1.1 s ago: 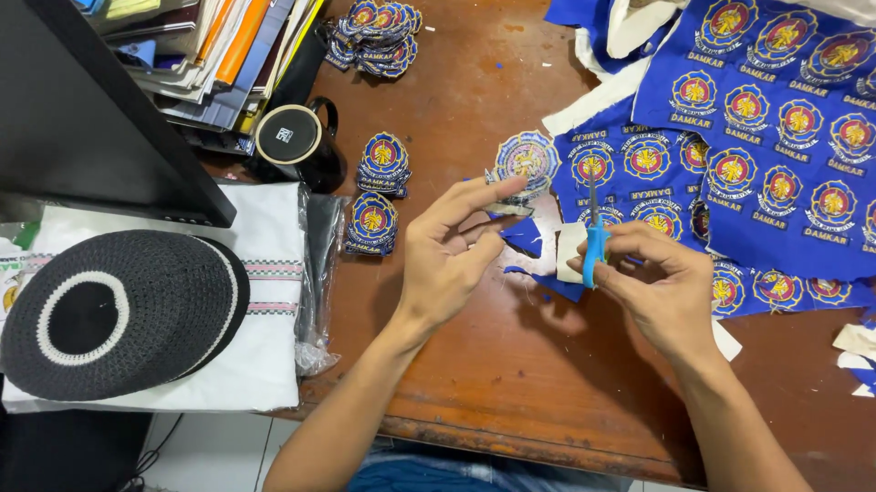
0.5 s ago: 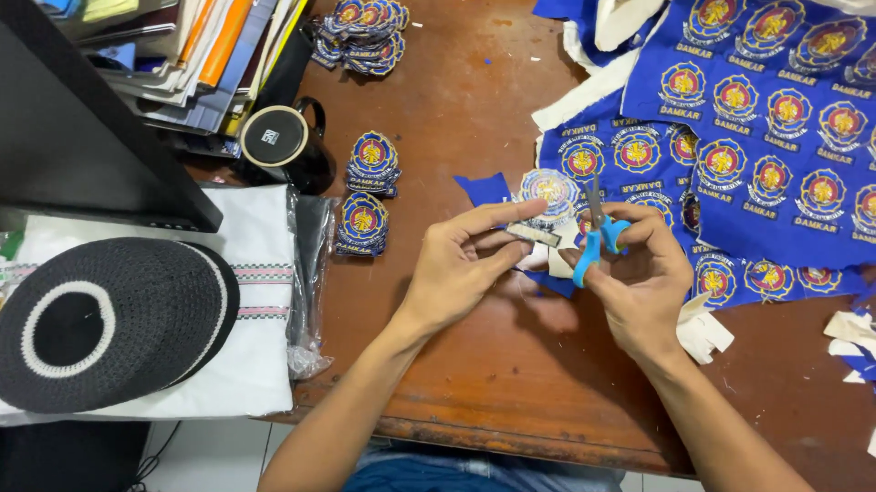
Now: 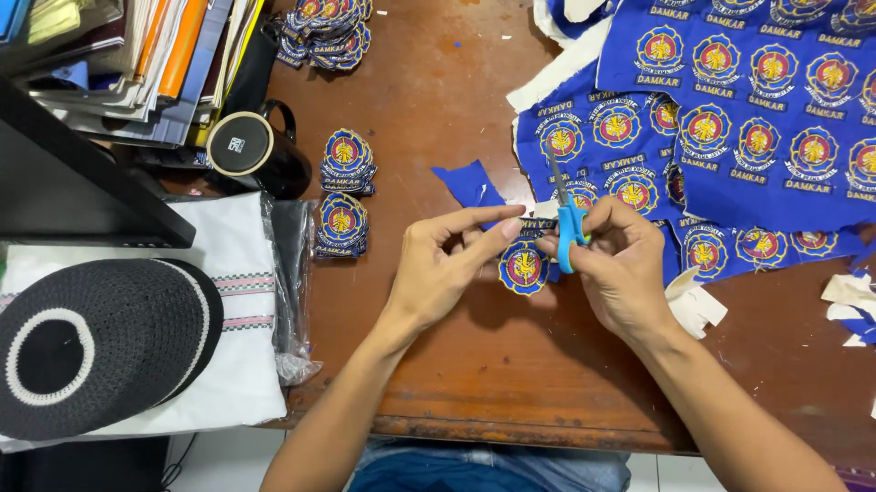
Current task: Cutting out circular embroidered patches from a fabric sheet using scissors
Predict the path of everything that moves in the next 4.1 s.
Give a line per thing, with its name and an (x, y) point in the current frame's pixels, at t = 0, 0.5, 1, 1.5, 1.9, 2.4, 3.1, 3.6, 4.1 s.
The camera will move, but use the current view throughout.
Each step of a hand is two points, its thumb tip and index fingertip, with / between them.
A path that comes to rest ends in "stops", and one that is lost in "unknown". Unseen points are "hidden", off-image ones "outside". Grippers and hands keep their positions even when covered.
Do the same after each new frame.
embroidered DAMKAR patch: (526, 260) (495, 219) (472, 206) (470, 203) (468, 207) (472, 202) (447, 183) (444, 185) (454, 183)
blue-handled scissors: (567, 216) (623, 179) (570, 217) (532, 264) (524, 301) (542, 296) (547, 236) (556, 247) (544, 243)
left hand: (523, 232)/(520, 214) (496, 214)/(489, 204) (475, 201)/(465, 193) (465, 206)/(447, 182) (452, 216)/(416, 229) (450, 215)/(431, 210) (433, 204)/(428, 206) (414, 198)/(427, 204) (431, 207)/(424, 175)
right hand: (540, 247)/(576, 239) (585, 197)/(590, 214) (533, 246)/(548, 235) (513, 310)/(528, 305) (529, 351)/(564, 334) (547, 331)/(569, 317) (532, 277)/(539, 279) (547, 278)/(546, 267) (540, 286)/(549, 289)

